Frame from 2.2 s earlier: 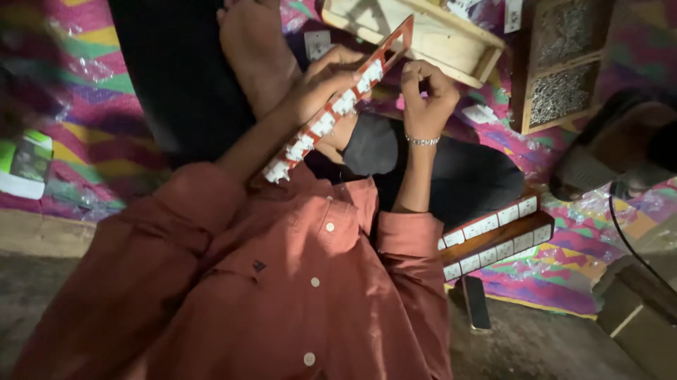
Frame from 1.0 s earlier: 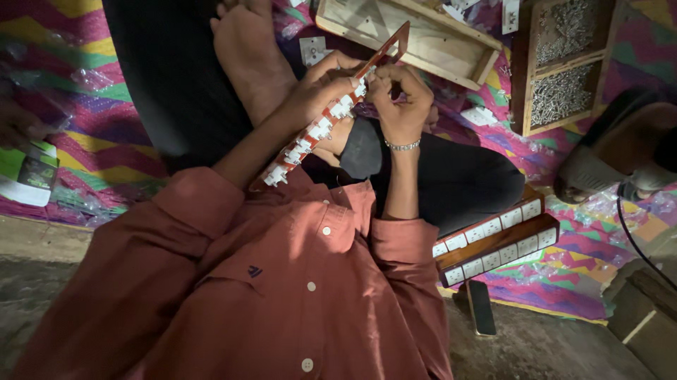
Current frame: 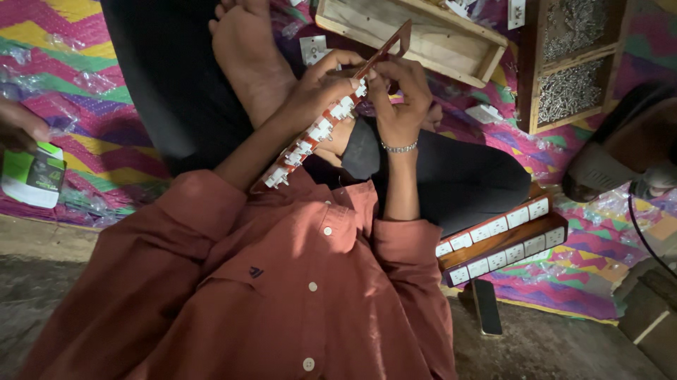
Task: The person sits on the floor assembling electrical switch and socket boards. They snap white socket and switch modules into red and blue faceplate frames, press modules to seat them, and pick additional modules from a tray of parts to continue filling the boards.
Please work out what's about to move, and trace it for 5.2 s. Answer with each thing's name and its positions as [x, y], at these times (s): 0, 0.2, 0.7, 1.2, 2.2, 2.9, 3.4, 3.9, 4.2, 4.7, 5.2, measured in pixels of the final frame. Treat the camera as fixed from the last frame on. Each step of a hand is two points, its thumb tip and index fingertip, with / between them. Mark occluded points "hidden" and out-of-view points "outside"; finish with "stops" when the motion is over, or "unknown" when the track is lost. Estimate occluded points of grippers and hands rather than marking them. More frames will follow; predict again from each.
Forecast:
red faceplate with white modules: [330, 114] [331, 115] [334, 113] [334, 116] [338, 100] [340, 91] stops
left hand: [356, 84]/[363, 64] [355, 87]/[362, 65] [358, 86]/[365, 63] [358, 87]/[368, 65] [362, 72]/[371, 51] [363, 61]/[374, 41] stops
right hand: [373, 75]/[379, 68] [372, 75]/[380, 73] [377, 79]/[383, 70] [380, 78]/[384, 72] [393, 49]/[389, 43] [392, 46]/[390, 40] [402, 39]/[396, 36] [399, 38]/[393, 38] [394, 41]/[394, 39] [401, 31]/[393, 35] [391, 41]/[394, 40]

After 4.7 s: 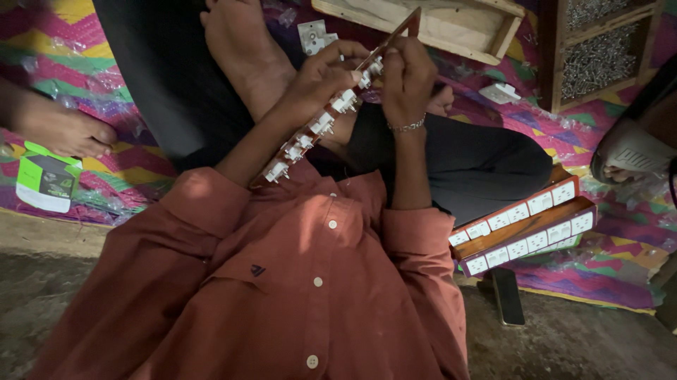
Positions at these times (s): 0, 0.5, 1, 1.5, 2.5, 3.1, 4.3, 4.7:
red faceplate with white modules: [334, 107] [334, 105] [331, 103] [334, 95] [285, 126] [286, 143] [271, 127] [284, 135]
white five-pin socket module: hidden hidden hidden hidden hidden [518, 82] [364, 91] [378, 110]
left hand: [355, 77]/[366, 56] [355, 75]/[366, 54] [352, 73]/[363, 50] [358, 61]/[365, 48] [341, 148]/[359, 82] [342, 159]/[371, 97] [331, 139]/[341, 73] [338, 154]/[365, 110]
right hand: [392, 45]/[385, 50] [382, 56]/[386, 55] [377, 55]/[384, 40] [375, 43]/[378, 30] outside [505, 90]/[542, 69] [363, 117]/[376, 108] [552, 78]/[558, 80]

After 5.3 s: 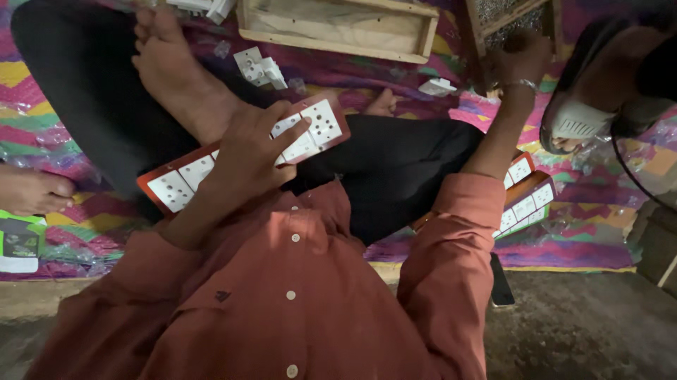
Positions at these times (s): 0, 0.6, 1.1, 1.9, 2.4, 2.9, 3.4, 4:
red faceplate with white modules: [245, 153] [239, 171] [240, 170] [235, 163] [233, 161] stops
white five-pin socket module: [323, 122] [322, 135] [320, 138] [313, 130] [309, 129] [309, 130] [308, 126] [306, 125]
left hand: [289, 166]/[308, 121] [292, 184]/[306, 129] [316, 162]/[306, 111] [307, 154]/[298, 115] [308, 150]/[295, 113] [303, 155]/[295, 115] [301, 154]/[292, 113] [300, 147]/[288, 112]
right hand: [500, 33]/[509, 23] [518, 39]/[523, 31] [529, 32]/[534, 30] [353, 99]/[354, 94] [325, 113]/[327, 106] [327, 111]/[327, 111] [319, 116]/[318, 111] [310, 114]/[310, 108]

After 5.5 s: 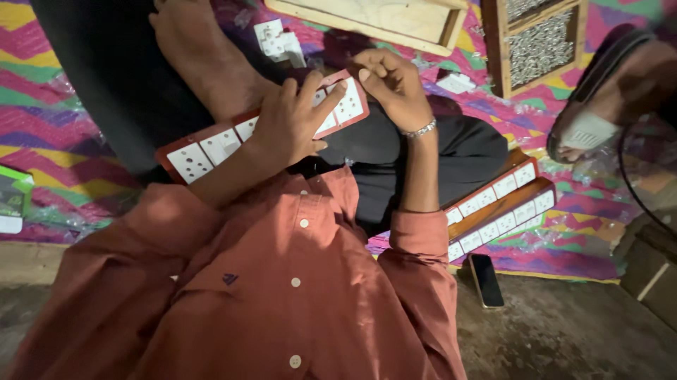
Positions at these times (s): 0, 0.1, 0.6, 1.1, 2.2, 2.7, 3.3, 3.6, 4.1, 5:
red faceplate with white modules: [263, 129] [263, 131] [289, 98] [289, 104] [264, 103] [267, 98] [259, 88] [254, 88] [255, 91] [251, 81]
white five-pin socket module: [346, 100] [346, 103] [334, 22] [328, 41] [302, 38] [303, 34] [295, 25] [288, 25] [291, 27] [283, 18]
left hand: [318, 148]/[341, 89] [323, 139]/[349, 88] [313, 70]/[338, 40] [295, 65]/[339, 90] [258, 53]/[300, 54] [270, 59]/[309, 54] [262, 54]/[300, 43] [259, 55]/[300, 44] [257, 57]/[307, 48] [250, 46]/[295, 44]
right hand: [363, 75]/[359, 64] [395, 74]/[395, 63] outside outside outside outside [364, 25]/[366, 26] [308, 44]/[311, 37] [308, 45]/[313, 36] [306, 66]/[317, 39]

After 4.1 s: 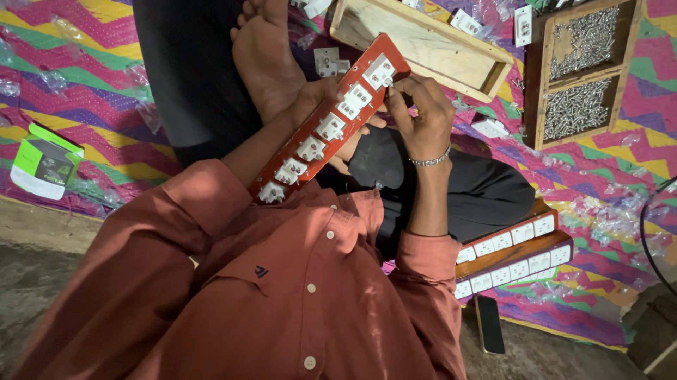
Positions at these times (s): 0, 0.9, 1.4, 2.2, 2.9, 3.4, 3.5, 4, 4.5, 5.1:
red faceplate with white modules: [330, 123] [332, 115] [328, 112] [329, 109] [327, 104] [327, 112] [331, 118] [337, 108] [325, 114] [323, 110]
white five-pin socket module: [379, 72] [376, 64] [372, 62] [373, 58] [373, 55] [368, 58] [376, 65] [394, 68] [394, 78] [394, 74]
left hand: [342, 94]/[388, 92] [339, 83]/[381, 88] [337, 82]/[378, 99] [338, 77]/[382, 95] [340, 74]/[382, 80] [296, 52]/[345, 26] [318, 66]/[365, 38] [376, 118]/[400, 71] [371, 124]/[390, 89] [369, 125]/[385, 90]
right hand: [394, 90]/[401, 84] [383, 108]/[399, 84] [391, 109]/[391, 92] [406, 105]/[399, 80] [394, 103]/[396, 61] [376, 119]/[370, 82] [391, 120]/[394, 95] [565, 79]/[577, 72] [594, 77]/[599, 73] [425, 95]/[425, 92]

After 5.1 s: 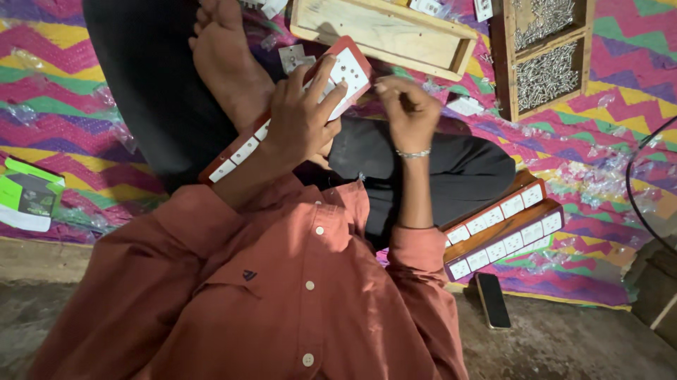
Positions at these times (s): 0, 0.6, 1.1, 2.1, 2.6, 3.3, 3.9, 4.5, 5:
red faceplate with white modules: [286, 114] [277, 114] [279, 114] [288, 114] [315, 123] [296, 138] [294, 129] [298, 120] [297, 118]
white five-pin socket module: [350, 70] [339, 71] [339, 69] [334, 38] [368, 64] [335, 97] [339, 74] [346, 71] [345, 67]
left hand: [335, 123]/[343, 87] [326, 119]/[336, 85] [326, 119]/[333, 83] [314, 104]/[317, 55] [340, 78]/[366, 51] [329, 93]/[352, 63] [327, 85]/[348, 58] [329, 80]/[349, 54] [324, 80]/[343, 51]
right hand: [386, 86]/[385, 84] [358, 88]/[359, 84] [354, 100]/[349, 88] outside outside [349, 71]/[353, 64] [346, 57]/[353, 56] [356, 63]/[356, 60] [351, 58]/[353, 52]

